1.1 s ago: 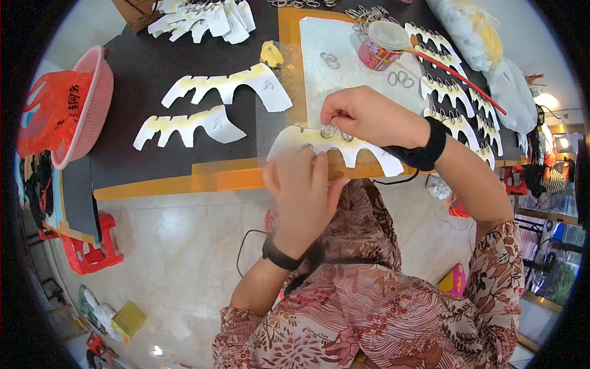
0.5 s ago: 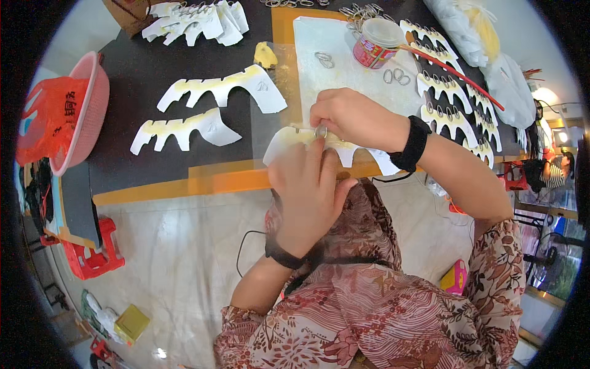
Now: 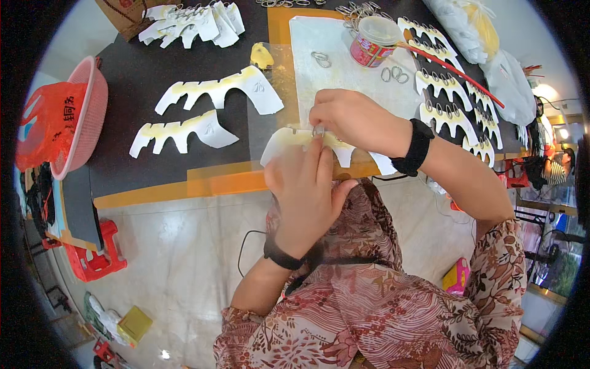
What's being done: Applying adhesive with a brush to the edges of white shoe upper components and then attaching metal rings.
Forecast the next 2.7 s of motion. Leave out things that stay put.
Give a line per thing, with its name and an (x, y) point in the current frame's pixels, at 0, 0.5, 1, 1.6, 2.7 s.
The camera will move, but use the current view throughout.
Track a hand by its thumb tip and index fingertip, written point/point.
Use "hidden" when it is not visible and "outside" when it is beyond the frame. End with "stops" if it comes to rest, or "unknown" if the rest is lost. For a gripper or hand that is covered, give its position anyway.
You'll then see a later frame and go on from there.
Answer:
left hand: (352, 182)/(327, 151) (361, 180)/(330, 142) (315, 173)/(290, 146) (308, 168)/(287, 146) (289, 163)/(281, 145)
right hand: (325, 125)/(320, 121) (325, 126)/(323, 125) (368, 99)/(373, 98) (328, 61)/(327, 57) (384, 164)/(387, 162)

